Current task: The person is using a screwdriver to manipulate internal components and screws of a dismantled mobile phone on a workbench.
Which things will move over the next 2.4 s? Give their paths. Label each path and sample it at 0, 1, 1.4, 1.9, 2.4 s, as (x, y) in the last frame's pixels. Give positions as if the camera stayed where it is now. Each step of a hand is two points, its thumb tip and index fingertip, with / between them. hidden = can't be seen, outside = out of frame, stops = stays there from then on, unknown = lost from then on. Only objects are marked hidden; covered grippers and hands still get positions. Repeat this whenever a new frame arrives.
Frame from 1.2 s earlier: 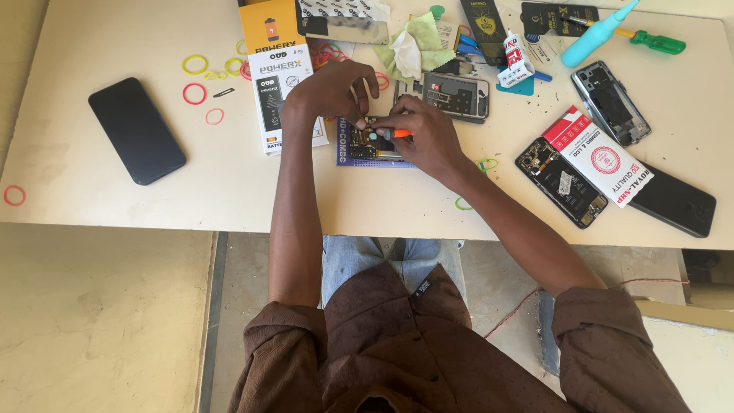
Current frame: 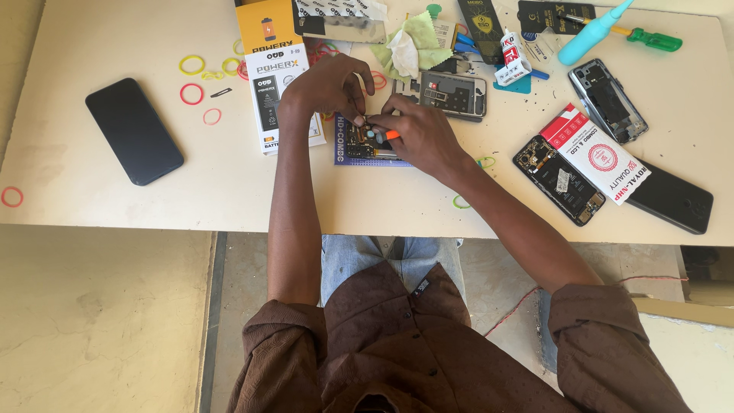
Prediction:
orange-handled screwdriver: (389, 135) (444, 93) (442, 95) (451, 85) (434, 94)
left hand: (355, 126)/(364, 96) (373, 99)/(380, 92) (379, 99)/(383, 92) stops
right hand: (392, 136)/(370, 123) (432, 107)/(435, 91) (430, 109)/(437, 94) (435, 101)/(434, 88) (427, 100)/(427, 90)

